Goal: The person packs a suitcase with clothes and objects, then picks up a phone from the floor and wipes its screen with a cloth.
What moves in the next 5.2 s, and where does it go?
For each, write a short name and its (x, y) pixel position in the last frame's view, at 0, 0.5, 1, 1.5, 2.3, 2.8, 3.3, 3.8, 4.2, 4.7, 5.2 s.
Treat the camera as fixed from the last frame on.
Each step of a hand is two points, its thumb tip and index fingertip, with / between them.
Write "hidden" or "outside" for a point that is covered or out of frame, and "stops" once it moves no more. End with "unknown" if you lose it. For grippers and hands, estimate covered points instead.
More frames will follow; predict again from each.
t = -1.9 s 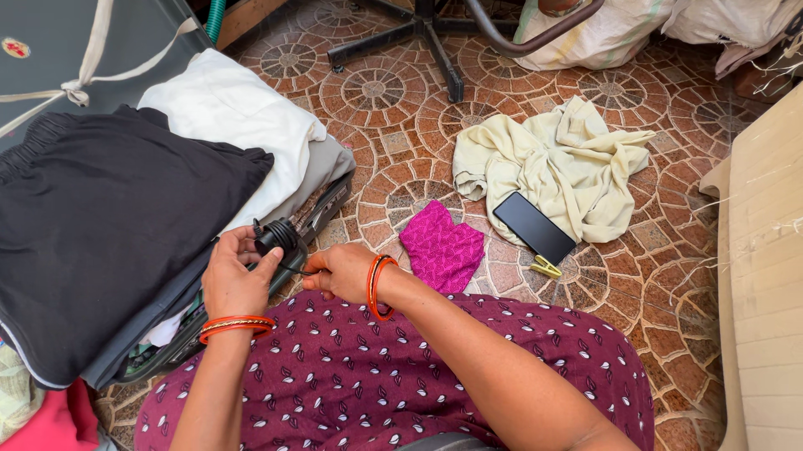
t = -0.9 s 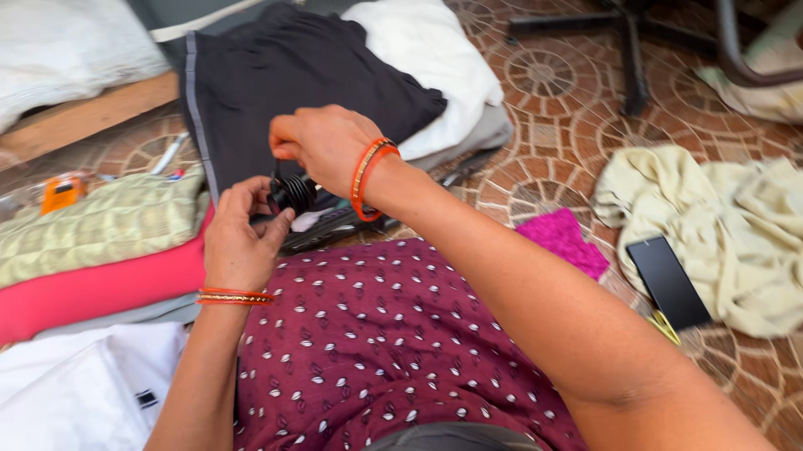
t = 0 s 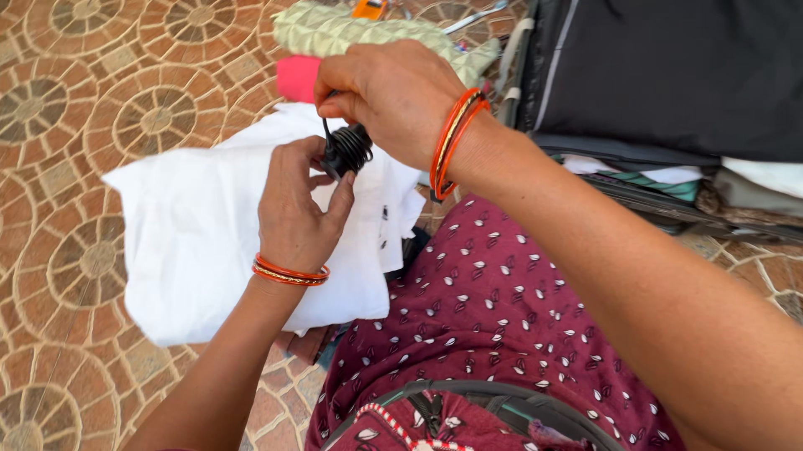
black charger with wrapped cable: (346, 149) (327, 139) (573, 121) outside outside outside outside outside outside outside (732, 259)
left hand: (349, 175)/(321, 141) (328, 172)/(295, 135) (544, 155)/(556, 93) outside outside outside outside outside outside outside (731, 248)/(742, 230)
right hand: (326, 108)/(331, 97) (285, 73)/(287, 56) (570, 64)/(553, 71) outside outside outside outside outside outside outside (771, 262)/(763, 247)

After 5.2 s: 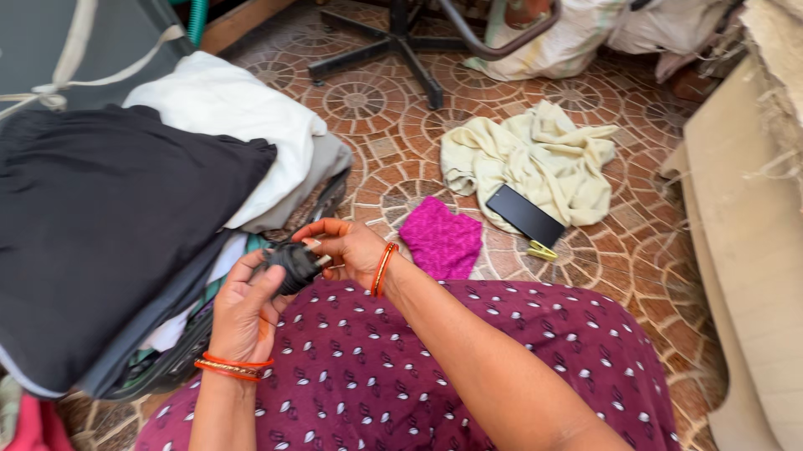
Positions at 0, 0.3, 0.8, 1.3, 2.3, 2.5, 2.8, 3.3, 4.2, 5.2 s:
black charger with wrapped cable: (294, 266) (184, 226) (50, 182) outside (143, 151) (190, 129) (207, 101) (102, 57) (170, 116) (175, 115)
left hand: (275, 271)/(271, 253) (167, 234)/(151, 220) (18, 186)/outside outside (124, 163)/(109, 140) (154, 142)/(145, 113) (129, 90)/(94, 62) (158, 124)/(143, 121) (140, 127)/(130, 126) (170, 126)/(166, 107)
right hand: (308, 244)/(300, 239) (222, 230)/(202, 205) (29, 175)/(51, 179) outside/(22, 157) (141, 132)/(162, 147) (192, 111)/(209, 126) (209, 84)/(217, 102) (102, 39)/(117, 58) (174, 95)/(183, 110) (202, 127)/(199, 128)

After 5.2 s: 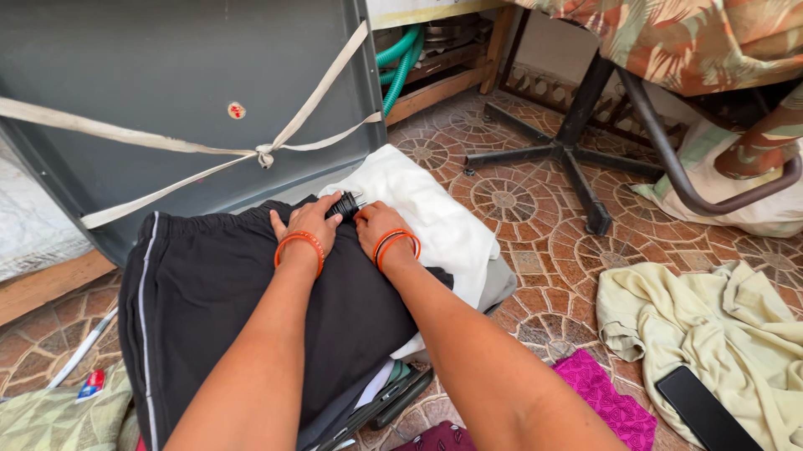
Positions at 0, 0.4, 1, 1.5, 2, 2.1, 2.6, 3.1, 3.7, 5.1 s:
black charger with wrapped cable: (344, 207) (348, 209) (341, 200) (348, 218) (367, 388) (363, 413) (341, 375) (433, 220) (358, 235) (358, 237)
left hand: (337, 217)/(337, 196) (336, 221)/(334, 196) (391, 363)/(357, 285) (394, 377)/(369, 290) (288, 413)/(336, 359) (272, 402)/(328, 341) (284, 407)/(314, 325) (383, 294)/(392, 252) (406, 369)/(396, 299) (343, 243)/(334, 217)
right hand: (362, 221)/(358, 220) (371, 240)/(364, 234) (351, 218)/(340, 176) (364, 228)/(345, 204) (370, 421)/(347, 382) (369, 436)/(339, 405) (351, 410)/(321, 370) (421, 247)/(426, 203) (355, 253)/(362, 214) (368, 251)/(369, 219)

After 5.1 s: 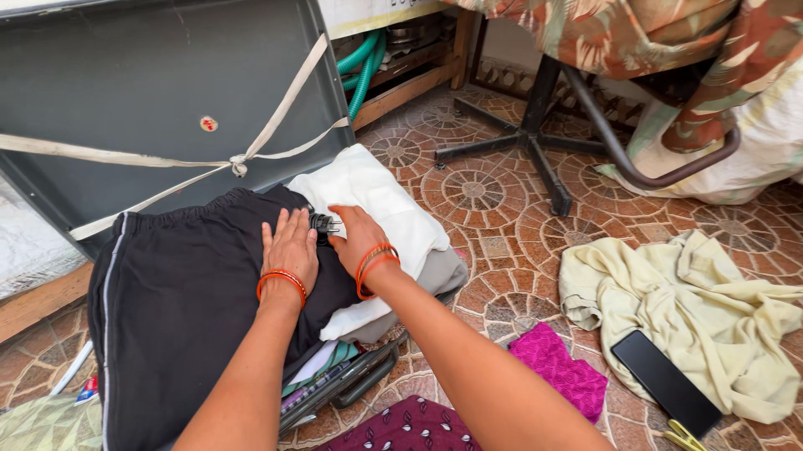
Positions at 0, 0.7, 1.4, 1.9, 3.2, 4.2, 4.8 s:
black charger with wrapped cable: (322, 224) (338, 229) (348, 242) (347, 240) (355, 235) (361, 252) (371, 238)
left hand: (312, 232)/(303, 209) (312, 224)/(308, 194) (341, 246)/(338, 219) (328, 239)/(337, 219) (322, 243)/(318, 207) (360, 241)/(357, 233) (375, 235)/(366, 220)
right hand: (333, 237)/(332, 208) (327, 236)/(347, 206) (338, 261)/(364, 212) (339, 269)/(348, 222) (421, 272)/(420, 263) (380, 309)/(393, 282) (397, 308)/(390, 299)

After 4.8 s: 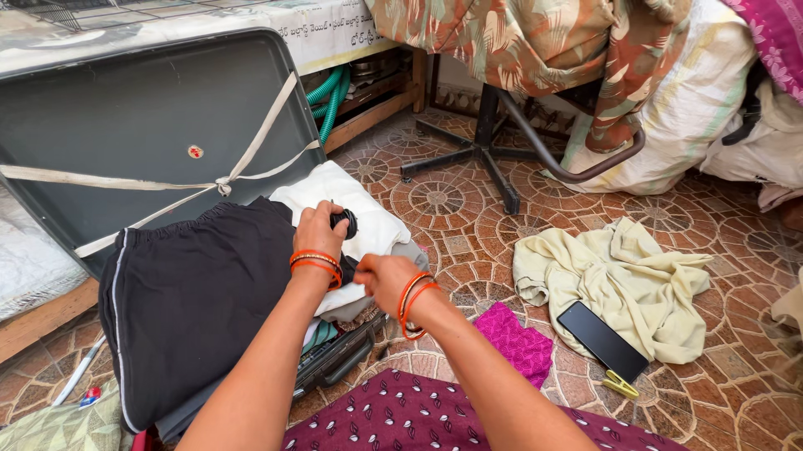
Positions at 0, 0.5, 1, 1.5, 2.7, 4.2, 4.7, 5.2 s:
black charger with wrapped cable: (343, 224) (369, 282) (338, 227) (325, 249) (294, 204) stops
black smartphone: (602, 342) (602, 342) (602, 342) (602, 342) (602, 342) (602, 342) (588, 331) (600, 329)
left hand: (347, 223)/(338, 212) (365, 286)/(369, 267) (336, 232)/(328, 218) (322, 244)/(318, 218) (279, 203)/(292, 186) (298, 216)/(301, 198) (504, 278)/(516, 254) (568, 354)/(591, 333)
right hand: (366, 276)/(361, 272) (409, 224)/(401, 226) (333, 281)/(331, 291) (344, 228)/(346, 227) (295, 212)/(303, 199) (425, 276)/(420, 249) (570, 342)/(580, 309) (575, 348)/(583, 309)

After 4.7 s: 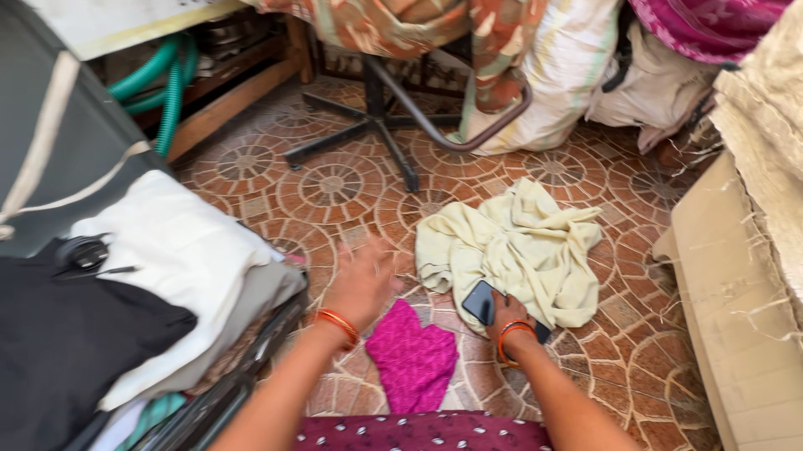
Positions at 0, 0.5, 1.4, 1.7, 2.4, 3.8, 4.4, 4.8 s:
black smartphone: (504, 313) (512, 313) (513, 317) (513, 318) (432, 264) (175, 287) (193, 282) (164, 279)
left hand: (397, 286)/(406, 257) (482, 348)/(503, 320) (511, 363)/(513, 303) (508, 355)/(514, 306) (396, 252)/(418, 253) (147, 287)/(226, 259) (165, 278)/(233, 251) (124, 273)/(205, 244)
right hand: (489, 326)/(496, 289) (493, 334)/(498, 290) (484, 318)/(497, 289) (491, 318)/(501, 290) (411, 270)/(449, 215) (147, 285)/(220, 198) (154, 276)/(232, 192) (127, 270)/(212, 179)

